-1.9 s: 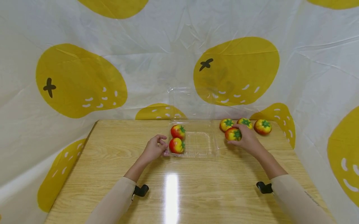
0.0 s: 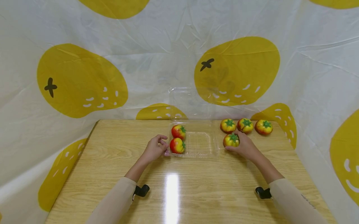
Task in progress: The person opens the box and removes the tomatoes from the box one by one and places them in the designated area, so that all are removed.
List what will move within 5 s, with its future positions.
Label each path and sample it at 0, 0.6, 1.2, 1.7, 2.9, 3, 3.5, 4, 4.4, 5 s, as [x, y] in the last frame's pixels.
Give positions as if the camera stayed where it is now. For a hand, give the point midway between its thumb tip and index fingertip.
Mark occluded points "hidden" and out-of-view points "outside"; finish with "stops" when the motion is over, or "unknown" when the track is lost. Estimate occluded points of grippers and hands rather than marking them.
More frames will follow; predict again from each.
right hand: [234, 140] [234, 140] [233, 140] [233, 141] [237, 136] [234, 136] [216, 136] [198, 132] [188, 130] [181, 133]

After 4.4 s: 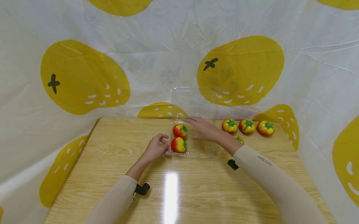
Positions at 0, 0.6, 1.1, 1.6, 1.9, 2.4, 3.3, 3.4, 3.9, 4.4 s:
red and yellow tomato: [180, 131] [180, 131] [180, 131] [180, 132] [181, 131] [183, 129] [189, 131] [190, 132] [200, 133] [212, 135]
right hand: [190, 130] [183, 132] [181, 132] [182, 133] [183, 132] [184, 131] [189, 132] [191, 132] [201, 134] [212, 136]

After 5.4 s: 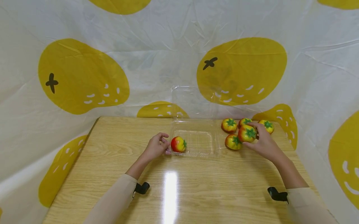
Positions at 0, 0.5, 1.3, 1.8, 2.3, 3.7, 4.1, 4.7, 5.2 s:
red and yellow tomato: [247, 134] [254, 137] [254, 141] [253, 141] [254, 141] hidden [254, 141] stops
right hand: [251, 134] [256, 137] [258, 140] stops

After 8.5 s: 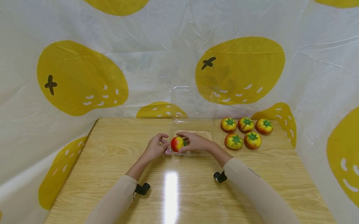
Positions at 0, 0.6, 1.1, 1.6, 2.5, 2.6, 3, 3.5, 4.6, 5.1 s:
red and yellow tomato: [178, 144] [179, 144] [179, 144] [179, 144] [186, 142] [187, 142] [193, 138] [206, 137] [243, 134] [260, 136]
right hand: [181, 143] [179, 146] [179, 145] [179, 145] [186, 143] [187, 142] [193, 139] [207, 137] [245, 133] [261, 134]

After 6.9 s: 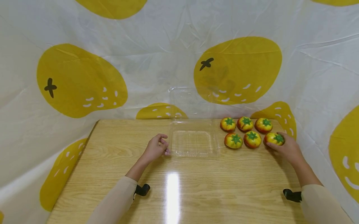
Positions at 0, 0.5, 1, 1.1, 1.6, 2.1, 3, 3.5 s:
clear plastic clamshell box: [193, 135] [193, 135] [193, 135] [193, 135] [193, 135] [193, 135] [194, 138] [195, 145]
left hand: [171, 141] [171, 142] [171, 141] [172, 141] [171, 142] [172, 142] [171, 143] [172, 151]
right hand: [277, 138] [277, 138] [276, 138] [277, 139] [277, 138] [278, 138] [290, 131] [281, 124]

